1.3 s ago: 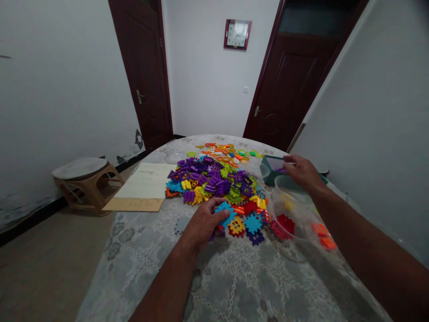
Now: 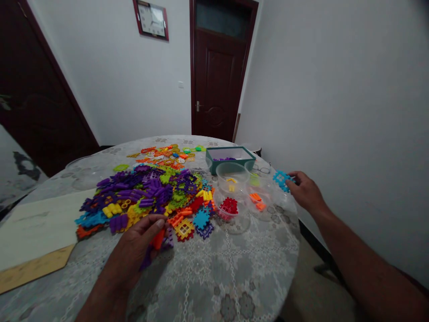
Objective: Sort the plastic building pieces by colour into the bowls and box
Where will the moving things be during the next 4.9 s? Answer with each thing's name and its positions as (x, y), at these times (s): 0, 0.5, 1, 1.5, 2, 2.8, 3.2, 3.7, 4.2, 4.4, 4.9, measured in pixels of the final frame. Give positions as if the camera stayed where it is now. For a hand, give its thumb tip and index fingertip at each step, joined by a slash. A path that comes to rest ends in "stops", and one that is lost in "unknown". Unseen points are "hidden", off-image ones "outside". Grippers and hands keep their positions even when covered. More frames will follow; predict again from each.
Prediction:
light blue toothed piece: (282, 181) (286, 186) (276, 205) stops
orange ribbed block: (159, 239) (150, 232) (144, 235) (150, 240) (242, 192) hidden hidden hidden hidden hidden hidden
purple ribbed block: (146, 259) (140, 253) (140, 256) (144, 263) (143, 254) (152, 247) (185, 212) hidden hidden hidden hidden
yellow ribbed block: hidden hidden hidden hidden hidden hidden (127, 250) (117, 252) stops
light blue solid square piece: (202, 217) (202, 217) (202, 217) (202, 217) (202, 217) (202, 217) (202, 217) (202, 217) (201, 219) (195, 222) (171, 233)
yellow window piece: (185, 229) (185, 229) (185, 229) (185, 229) (185, 229) (185, 229) (185, 229) (185, 229) (185, 229) (179, 236) (159, 245)
left hand: (170, 220)/(167, 220) (151, 216)/(155, 213) (131, 217)/(147, 217) (144, 216)/(160, 214) (134, 215)/(152, 218) (128, 216)/(152, 216) (114, 217)/(138, 215) (126, 271)/(122, 234) (138, 278)/(139, 239) (140, 277)/(142, 241) (140, 284)/(141, 240)
right hand: (286, 181)/(285, 177) (291, 183)/(287, 179) (233, 220)/(226, 211) (164, 245)/(144, 247) (241, 199)/(240, 191) (159, 258)/(149, 245) (189, 207)/(183, 209) (214, 163)/(213, 155) (196, 247)/(191, 228) (193, 251)/(184, 235) (176, 259)/(164, 244)

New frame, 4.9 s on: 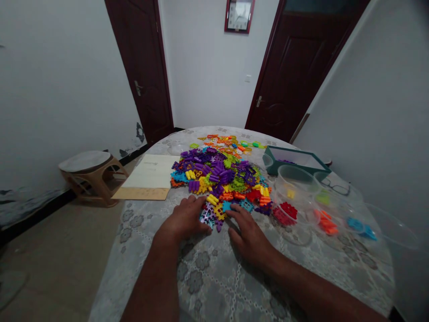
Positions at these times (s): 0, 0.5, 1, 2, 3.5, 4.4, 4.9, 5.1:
yellow ribbed block: (212, 199) (212, 199) (232, 196) hidden hidden hidden hidden hidden
teal window piece: hidden hidden hidden hidden hidden hidden (254, 202) (262, 194)
light blue solid square piece: (229, 207) (227, 206) (232, 206) (235, 210) (249, 202) (235, 202) stops
left hand: (210, 232)/(211, 201) (216, 218)/(210, 197) (221, 203)/(211, 190) (234, 197)/(230, 194) (241, 197)/(234, 190) (228, 199)/(220, 186) (231, 200)/(221, 188) (231, 198)/(221, 185)
right hand: (234, 229)/(226, 213) (233, 224)/(228, 209) (225, 226)/(229, 202) (231, 223)/(231, 206) (245, 215)/(243, 199) (243, 224)/(234, 221) (259, 202)/(258, 195) (268, 192)/(266, 185)

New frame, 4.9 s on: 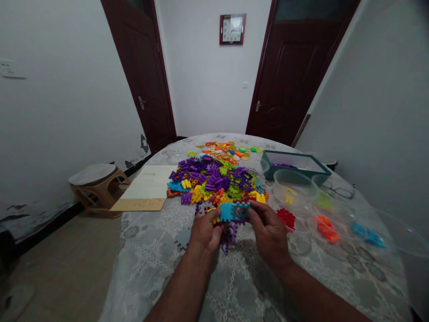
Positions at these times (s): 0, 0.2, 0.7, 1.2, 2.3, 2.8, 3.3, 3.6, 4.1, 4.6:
yellow ribbed block: hidden hidden (211, 205) (215, 207) (219, 209) (216, 213) (223, 218) (222, 216) (214, 213) (216, 215)
teal window piece: (241, 211) (249, 203) (249, 206) (319, 204) (383, 204) (377, 218) (369, 241) (369, 241) hidden hidden
light blue solid square piece: (227, 212) (227, 209) (225, 205) (228, 209) (233, 213) (232, 218) (239, 229) (237, 225) (229, 213) (230, 216)
orange frame piece: hidden hidden hidden hidden hidden (229, 196) (236, 209) (255, 195) (341, 202) hidden
grey window piece: (204, 211) (205, 207) (205, 201) (209, 203) (213, 203) (210, 209) (218, 211) (216, 210) (208, 207) (209, 207)
left hand: (222, 209)/(214, 197) (222, 207)/(214, 194) (220, 203)/(213, 190) (225, 205)/(218, 191) (230, 208)/(221, 191) (229, 213)/(220, 193) (236, 225)/(233, 203) (234, 218)/(227, 198) (225, 209)/(217, 193) (226, 211)/(217, 195)
right hand: (249, 211)/(249, 203) (257, 200)/(258, 193) (254, 204)/(253, 202) (330, 206)/(328, 204) (400, 205)/(393, 204) (373, 214)/(366, 203) (247, 215)/(233, 204) (265, 207)/(257, 198) (348, 213)/(349, 196) (320, 216)/(316, 201)

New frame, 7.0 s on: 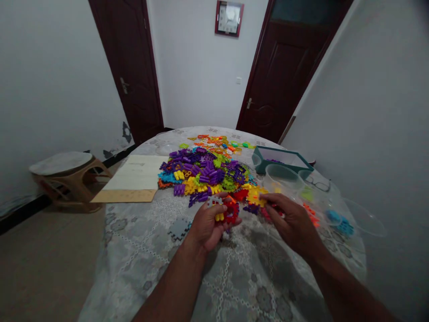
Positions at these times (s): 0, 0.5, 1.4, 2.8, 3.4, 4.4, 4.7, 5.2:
yellow window piece: (255, 196) (281, 183) hidden hidden hidden hidden hidden hidden
red frame piece: (231, 211) (232, 207) (283, 193) hidden (281, 202) stops
grey window piece: (214, 204) (214, 204) hidden (232, 212) (261, 207) (290, 189) (259, 156) hidden
red solid square piece: hidden hidden (226, 217) (230, 227) (231, 217) (229, 204) stops
left hand: (229, 207)/(225, 194) (225, 205)/(223, 192) (226, 204)/(229, 196) (227, 197)/(239, 199) (238, 213)/(241, 203) (231, 202)/(226, 195) (230, 201)/(223, 195) (232, 201)/(226, 198)
right hand: (268, 205)/(260, 198) (285, 184)/(280, 175) (289, 196)/(289, 186) (266, 192)/(262, 184) (268, 208)/(262, 201) (300, 190)/(293, 185) (267, 158)/(262, 155) (245, 196)/(238, 194)

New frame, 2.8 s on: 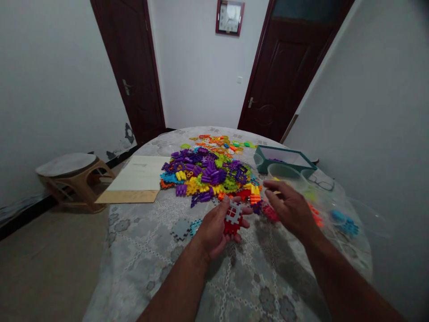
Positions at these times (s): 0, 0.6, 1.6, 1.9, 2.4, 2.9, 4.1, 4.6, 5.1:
grey window piece: (233, 213) (263, 207) (292, 189) (260, 156) hidden hidden hidden hidden hidden
red solid square piece: (231, 228) (233, 218) (230, 205) (229, 203) (232, 204) (288, 193) hidden hidden hidden
left hand: (228, 197)/(241, 199) (240, 214)/(242, 203) (232, 202)/(228, 195) (232, 201)/(224, 195) (234, 202)/(228, 198) (220, 199)/(214, 192) (213, 227)/(208, 206) (219, 237)/(208, 205) (218, 235)/(207, 204)
right hand: (268, 192)/(263, 184) (270, 208)/(264, 202) (302, 190)/(296, 185) (268, 158)/(263, 154) (246, 197)/(240, 194) (297, 197)/(293, 189) (235, 232)/(225, 219) (229, 191)/(240, 180) (218, 208)/(225, 195)

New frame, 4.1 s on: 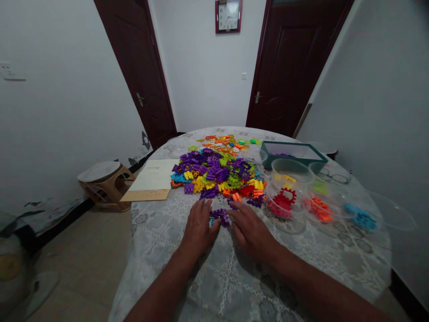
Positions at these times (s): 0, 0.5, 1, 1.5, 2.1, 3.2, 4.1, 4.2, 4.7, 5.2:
handful of purple and yellow pieces: hidden hidden hidden (223, 198) (222, 200) (233, 188) (237, 185) (238, 184) (226, 188) (220, 189)
orange ribbed block: hidden hidden hidden (233, 220) (232, 221) (238, 223) (242, 232) (243, 235) (240, 238) (240, 238)
left hand: (218, 220)/(212, 201) (224, 229)/(213, 201) (223, 227)/(211, 199) (224, 228)/(212, 200) (225, 207)/(216, 192) (239, 193)/(231, 191) (237, 184)/(235, 186) (235, 184)/(235, 186) (221, 183)/(223, 185) (219, 185)/(220, 186)
right hand: (236, 224)/(227, 212) (232, 187)/(243, 176) (222, 203)/(229, 191) (236, 194)/(240, 186) (234, 196)/(233, 195) (242, 185)/(236, 187) (244, 182)/(238, 189) (242, 183)/(237, 189) (231, 193)/(227, 191) (225, 198)/(221, 183)

